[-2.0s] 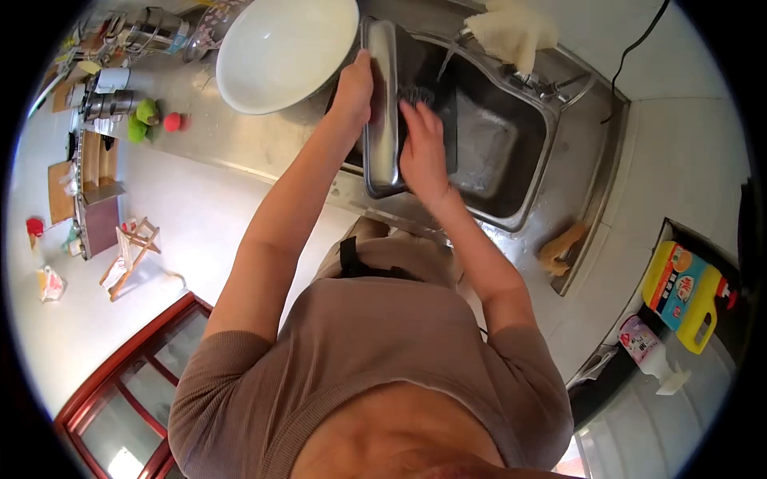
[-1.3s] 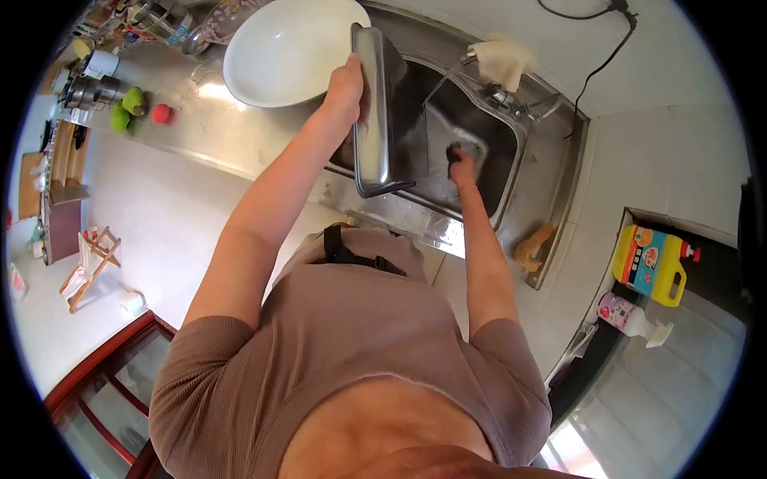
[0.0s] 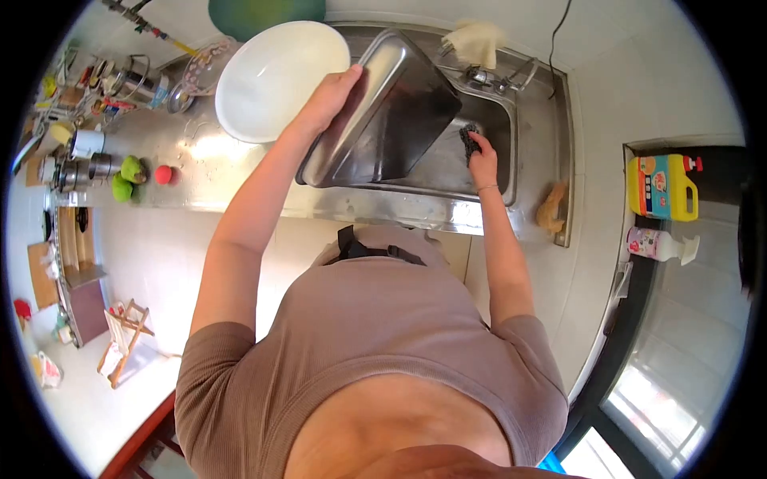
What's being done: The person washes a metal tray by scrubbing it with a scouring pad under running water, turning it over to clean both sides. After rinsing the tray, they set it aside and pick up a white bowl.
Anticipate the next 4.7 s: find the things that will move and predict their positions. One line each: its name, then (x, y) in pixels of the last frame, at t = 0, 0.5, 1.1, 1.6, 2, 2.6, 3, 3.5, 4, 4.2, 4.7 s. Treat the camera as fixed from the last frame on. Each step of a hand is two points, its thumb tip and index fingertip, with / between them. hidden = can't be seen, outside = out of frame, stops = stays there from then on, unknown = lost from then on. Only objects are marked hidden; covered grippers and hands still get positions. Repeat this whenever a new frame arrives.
rectangular metal tray: (383, 114) (405, 120) (391, 107) (393, 105) (391, 104) (387, 106) (396, 109) (396, 110) (394, 107) stops
steel wool scouring pad: (470, 139) (455, 74) (437, 89) (419, 47) (408, 38) (404, 35) (383, 64) (400, 38) (438, 102) (413, 77) (435, 97)
left hand: (360, 63)/(366, 82) (398, 72)/(397, 96) (350, 72)/(349, 98) (359, 64)/(355, 90) (362, 61)/(355, 89) (362, 62)/(359, 88) (353, 53)/(361, 70) (356, 63)/(354, 87) (348, 62)/(344, 87) stops
right hand: (476, 150)/(469, 131) (466, 108)/(460, 81) (444, 92)/(434, 81) (427, 67)/(414, 50) (415, 62)/(405, 43) (409, 55)/(396, 35) (379, 86)/(373, 78) (401, 60)/(393, 46) (440, 107)/(435, 93) (418, 86)/(414, 69) (436, 102)/(432, 89)

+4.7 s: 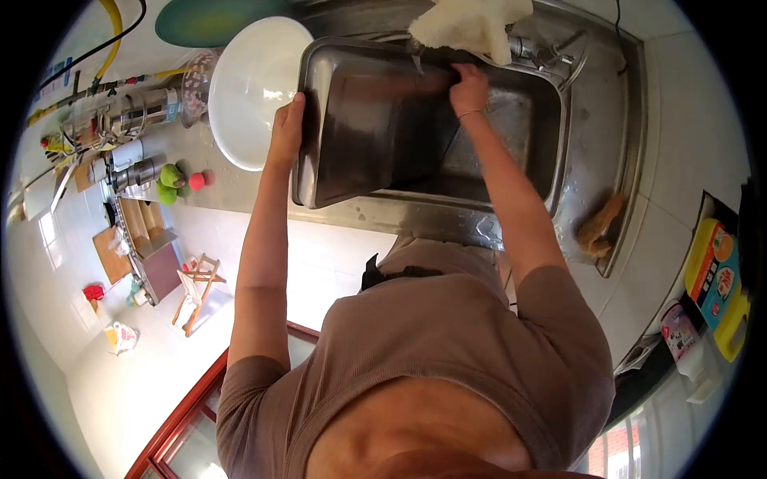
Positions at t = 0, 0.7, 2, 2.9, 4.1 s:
rectangular metal tray: (374, 120) (386, 129) (385, 112) (358, 162) (317, 132)
steel wool scouring pad: (457, 73) (337, 84) (450, 126) (426, 53) (405, 174)
left hand: (299, 88)/(314, 110) (307, 64)/(340, 70) (328, 71)/(342, 66) (246, 153)/(265, 148) (240, 189)/(251, 166)
right hand: (459, 79)/(452, 61) (346, 111)/(340, 107) (467, 151)/(451, 139) (436, 51)/(425, 39) (407, 185)/(407, 150)

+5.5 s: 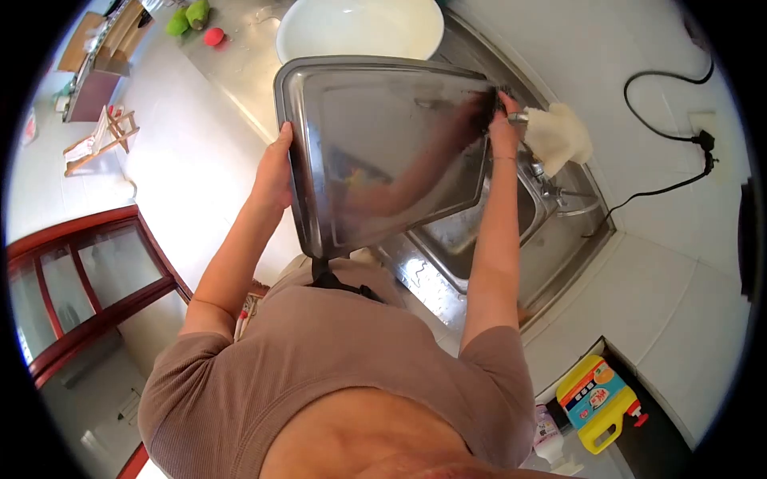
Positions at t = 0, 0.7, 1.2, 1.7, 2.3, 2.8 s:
rectangular metal tray: (381, 150) (327, 126) (189, 55) (156, 27) (204, 30) (239, 44)
steel wool scouring pad: (493, 104) (450, 192) (409, 117) (393, 104) (423, 227) (440, 255)
large white bowl: (360, 26) (360, 26) (360, 26) (308, 16) (373, 94) (417, 148)
left hand: (283, 119)/(312, 127) (202, 88)/(233, 99) unknown
right hand: (500, 116)/(500, 98) (447, 184)/(445, 183) (409, 91)/(407, 103) (391, 79)/(396, 82) (427, 194)/(435, 191) (446, 229)/(448, 227)

